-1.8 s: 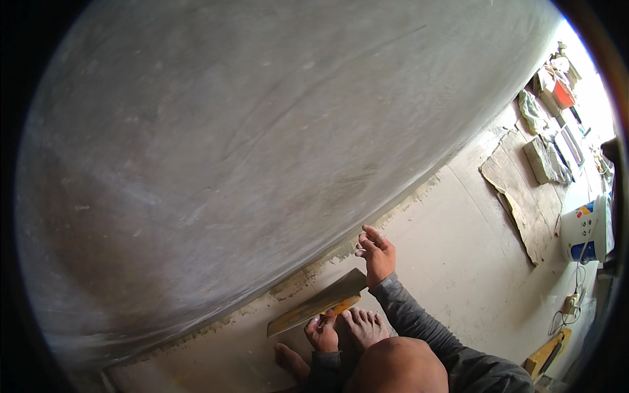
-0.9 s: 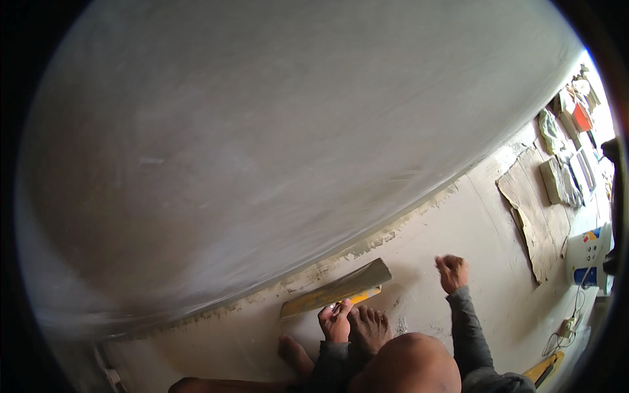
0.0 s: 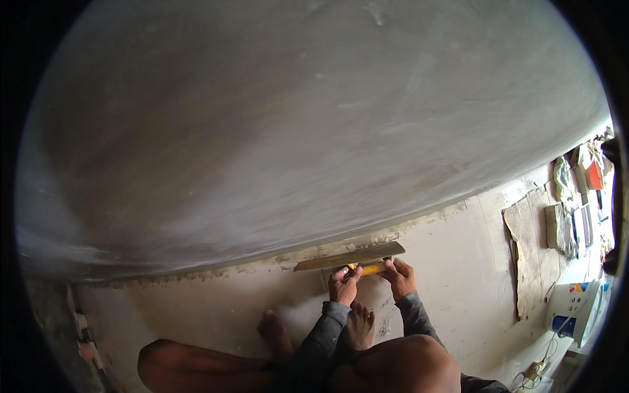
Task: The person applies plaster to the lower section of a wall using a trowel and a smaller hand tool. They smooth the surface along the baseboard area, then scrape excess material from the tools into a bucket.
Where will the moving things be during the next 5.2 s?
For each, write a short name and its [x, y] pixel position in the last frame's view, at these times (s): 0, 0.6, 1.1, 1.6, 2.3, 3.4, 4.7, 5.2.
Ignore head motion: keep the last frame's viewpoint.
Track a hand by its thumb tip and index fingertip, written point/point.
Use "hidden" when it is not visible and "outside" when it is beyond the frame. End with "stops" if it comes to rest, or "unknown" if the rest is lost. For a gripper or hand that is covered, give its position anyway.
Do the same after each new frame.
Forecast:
long plastering trowel with yellow handle: [351, 257] [347, 246] [354, 252] [332, 252] [332, 256] [372, 241] [335, 264] [300, 261]
left hand: [357, 267]/[357, 269] [354, 254]/[352, 257] [363, 267]/[358, 273] [338, 260]/[337, 257] [339, 265]/[338, 269] [380, 249]/[377, 255] [344, 275]/[345, 275] [304, 268]/[310, 272]
right hand: [389, 260]/[382, 263] [383, 246]/[377, 251] [399, 255]/[392, 256] [368, 254]/[363, 257] [369, 260]/[369, 269] [408, 244]/[401, 246] [369, 271]/[369, 275] [333, 268]/[333, 271]

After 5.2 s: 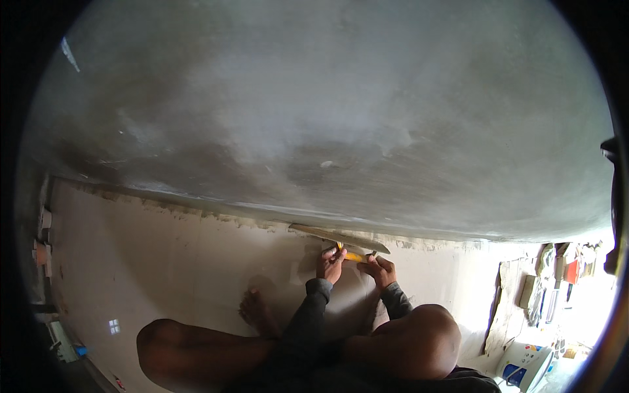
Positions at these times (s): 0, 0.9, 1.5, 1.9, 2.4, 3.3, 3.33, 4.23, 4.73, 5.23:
long plastering trowel with yellow handle: [340, 241] [337, 246] [311, 240] [311, 235] [312, 236] [316, 244] [316, 242] [323, 237] [322, 236] [341, 238]
left hand: [344, 248]/[344, 254] [342, 254]/[342, 255] [312, 248]/[314, 244] [312, 245]/[313, 241] [314, 245]/[314, 240] [317, 253]/[319, 253] [317, 253]/[318, 252] [326, 250]/[328, 259] [323, 244]/[322, 247] [346, 251]/[344, 256]
right hand: [371, 257]/[365, 260] [372, 259]/[370, 269] [346, 250]/[345, 262] [343, 250]/[342, 260] [343, 251]/[342, 263] [348, 260]/[346, 270] [347, 259]/[346, 269] [364, 255]/[358, 258] [352, 251]/[353, 263] [381, 256]/[375, 259]

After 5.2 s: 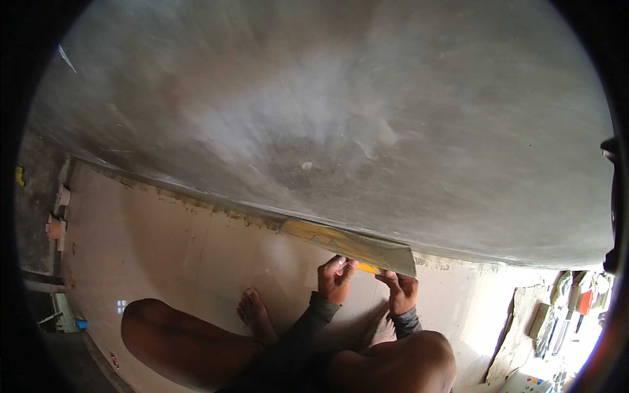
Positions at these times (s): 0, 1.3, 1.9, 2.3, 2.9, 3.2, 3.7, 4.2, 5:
long plastering trowel with yellow handle: [350, 248] [370, 268] [250, 267] [285, 246] [298, 235] [295, 232] [295, 242] [301, 232] [328, 247]
left hand: [354, 261]/[351, 266] [376, 281]/[373, 282] [253, 290]/[263, 279] [288, 260]/[291, 260] [300, 245]/[298, 248] [298, 245]/[295, 247] [298, 254]/[296, 255] [304, 244]/[301, 247] [330, 260]/[327, 263]
right hand: [390, 271]/[383, 273] [404, 290]/[403, 298] [316, 299]/[310, 292] [317, 267]/[312, 269] [329, 253]/[323, 252] [330, 252]/[322, 251] [327, 263]/[321, 263] [334, 252]/[329, 253] [359, 267]/[354, 266]

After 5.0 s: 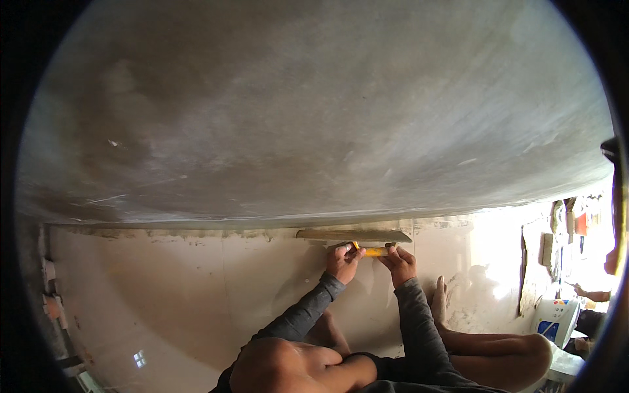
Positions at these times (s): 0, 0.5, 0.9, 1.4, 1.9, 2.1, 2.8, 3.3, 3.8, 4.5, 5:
long plastering trowel with yellow handle: [355, 237] [364, 226] [354, 246] [291, 247] [279, 229] [276, 227] [266, 244] [226, 250] [215, 241] [226, 245] [201, 269]
left hand: [363, 249]/[358, 253] [373, 239]/[369, 242] [363, 261]/[359, 259] [297, 257]/[298, 262] [283, 240]/[286, 245] [278, 236]/[283, 238] [262, 255]/[272, 250] [218, 255]/[230, 257] [206, 245]/[221, 249] [218, 252]/[228, 249] [197, 284]/[191, 268]
right hand: [392, 247]/[384, 247] [406, 234]/[397, 236] [395, 264]/[393, 254] [332, 260]/[335, 264] [315, 244]/[317, 251] [311, 240]/[312, 247] [308, 256]/[306, 257] [301, 272]/[298, 263] [320, 256]/[318, 250] [326, 252]/[323, 248] [312, 238]/[307, 234]

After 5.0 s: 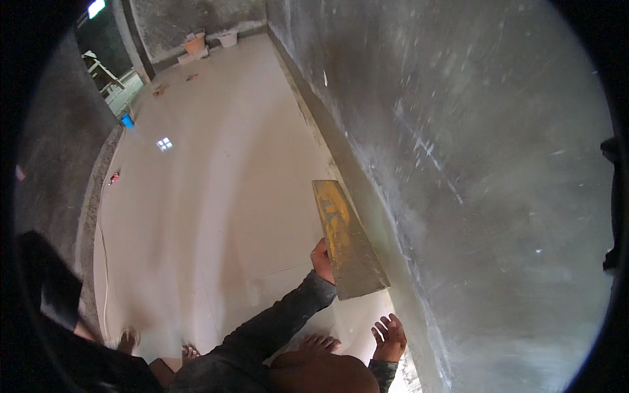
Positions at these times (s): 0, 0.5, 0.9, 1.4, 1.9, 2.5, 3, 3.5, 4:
long plastering trowel with yellow handle: [345, 241] [309, 222] [262, 232] [211, 117] hidden hidden hidden hidden outside
left hand: [327, 238]/[344, 232] [282, 225]/[308, 218] [263, 227]/[292, 233] [169, 157]/[219, 105] unknown
right hand: [394, 322]/[391, 316] [401, 324]/[389, 306] outside/[346, 386] outside/[420, 389] unknown

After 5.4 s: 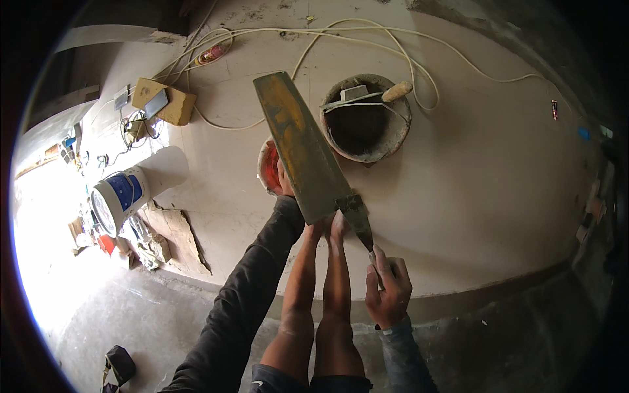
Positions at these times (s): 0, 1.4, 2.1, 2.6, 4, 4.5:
long plastering trowel with yellow handle: [300, 147] [311, 214] [305, 179] [295, 167] [292, 183] [292, 183]
small pointed trowel: [368, 241] [375, 140] [377, 154] [381, 147] [411, 167] [390, 154]
short rectangular trowel with pale handle: [352, 97] [352, 97] [352, 97] [352, 97] [360, 134] [328, 189]
left hand: [281, 156]/[291, 144] [298, 221]/[303, 213] [290, 185]/[292, 184] [288, 154]/[288, 148] [367, 154]/[362, 156] [329, 201]/[326, 201]
right hand: [375, 269]/[378, 247] [380, 143]/[384, 145] [384, 160]/[390, 157] [386, 157]/[390, 152] [412, 156]/[410, 140] [407, 150]/[405, 143]

